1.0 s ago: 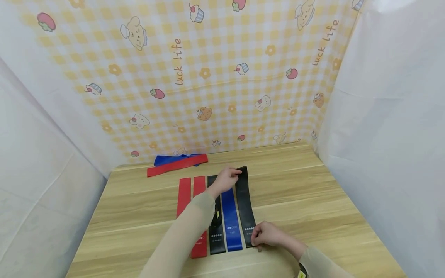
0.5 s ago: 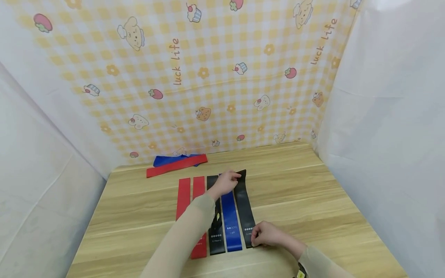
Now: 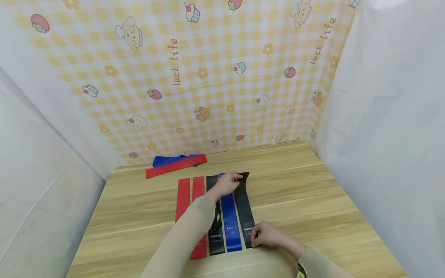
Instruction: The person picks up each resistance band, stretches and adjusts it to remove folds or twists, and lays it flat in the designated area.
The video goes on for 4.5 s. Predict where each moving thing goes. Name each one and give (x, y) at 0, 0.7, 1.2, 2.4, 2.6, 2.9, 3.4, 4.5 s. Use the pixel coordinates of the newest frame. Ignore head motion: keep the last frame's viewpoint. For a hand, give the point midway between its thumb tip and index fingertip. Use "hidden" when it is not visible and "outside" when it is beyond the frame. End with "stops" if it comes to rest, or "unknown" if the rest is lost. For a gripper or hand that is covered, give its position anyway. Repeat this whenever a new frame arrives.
left hand: (239, 181) (241, 178) (239, 185) (236, 195) (233, 193) (214, 186) (175, 184) (171, 181)
right hand: (250, 247) (251, 247) (250, 247) (250, 248) (250, 247) (245, 232) (220, 185) (204, 173)

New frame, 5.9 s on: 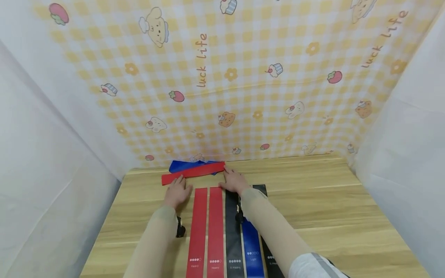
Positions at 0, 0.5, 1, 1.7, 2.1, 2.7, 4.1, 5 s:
red resistance band: (194, 172) (197, 176) (200, 184) (204, 187) (210, 194) (215, 208) (218, 226) (219, 225)
left hand: (184, 182) (186, 186) (185, 188) (184, 188) (185, 198) (186, 217) (196, 231) (196, 237)

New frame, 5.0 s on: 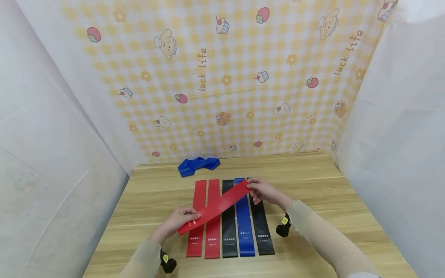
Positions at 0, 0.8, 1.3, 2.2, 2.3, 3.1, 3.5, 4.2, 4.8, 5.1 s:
red resistance band: (216, 208) (219, 204) (222, 201) (224, 200) (224, 200) (225, 200) (227, 202) (231, 203) (237, 202) (241, 204)
left hand: (197, 218) (195, 216) (194, 212) (201, 221) (201, 222) (204, 226) (207, 229) (214, 232) (222, 233) (229, 235)
right hand: (244, 187) (247, 185) (250, 180) (249, 172) (248, 172) (248, 170) (248, 170) (248, 169) stops

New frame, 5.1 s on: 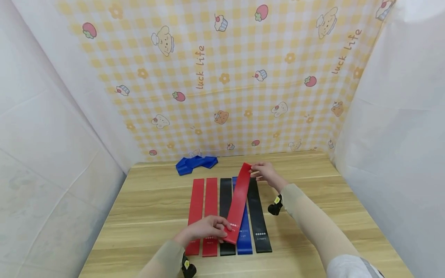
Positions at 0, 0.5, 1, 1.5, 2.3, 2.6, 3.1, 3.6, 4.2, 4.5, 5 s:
red resistance band: (238, 202) (246, 204) (251, 205) (258, 206) (269, 206) (272, 206) (274, 208) (274, 209) stops
left hand: (227, 234) (237, 237) (245, 240) (255, 242) (271, 241) (277, 241) (281, 243) stops
right hand: (249, 167) (253, 167) (255, 168) (259, 168) (268, 168) (268, 169) (271, 171) (271, 172) (269, 174) stops

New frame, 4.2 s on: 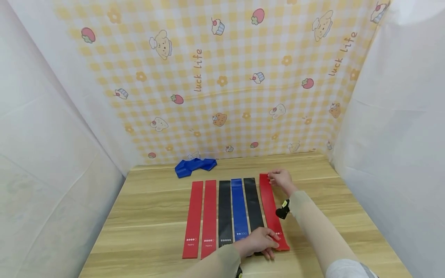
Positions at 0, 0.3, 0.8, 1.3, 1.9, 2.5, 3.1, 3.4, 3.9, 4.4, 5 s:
red resistance band: (270, 212) (270, 211) (268, 210) (269, 211) (269, 211) (268, 212) (274, 225) stops
blue resistance band: (195, 164) (195, 164) (195, 164) (195, 164) (195, 164) (195, 164) (195, 164) (195, 164) (195, 164) (195, 164) (208, 162)
left hand: (278, 247) (278, 248) (278, 248) (278, 249) (278, 249) (278, 247) (223, 210) (196, 190) (183, 184) (184, 178) (198, 160)
right hand: (268, 175) (268, 175) (266, 176) (267, 177) (265, 179) (263, 178) (244, 175) (230, 179) (213, 184) (211, 186) (205, 171)

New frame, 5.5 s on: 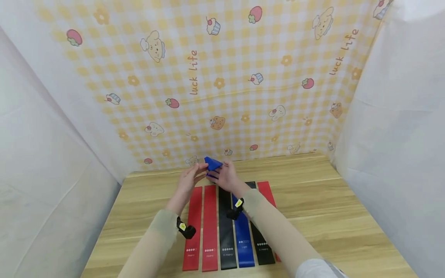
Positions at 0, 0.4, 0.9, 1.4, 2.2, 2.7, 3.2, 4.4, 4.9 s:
blue resistance band: (213, 164) (218, 162) (222, 171) (232, 194) (227, 222) (227, 223) (226, 223) stops
left hand: (200, 164) (196, 170) (191, 182) (185, 205) (183, 231) (186, 233) (185, 233) (187, 230) (212, 209)
right hand: (214, 164) (226, 153) (242, 157) (260, 184) (260, 212) (259, 212) (256, 213) (244, 212) (231, 202)

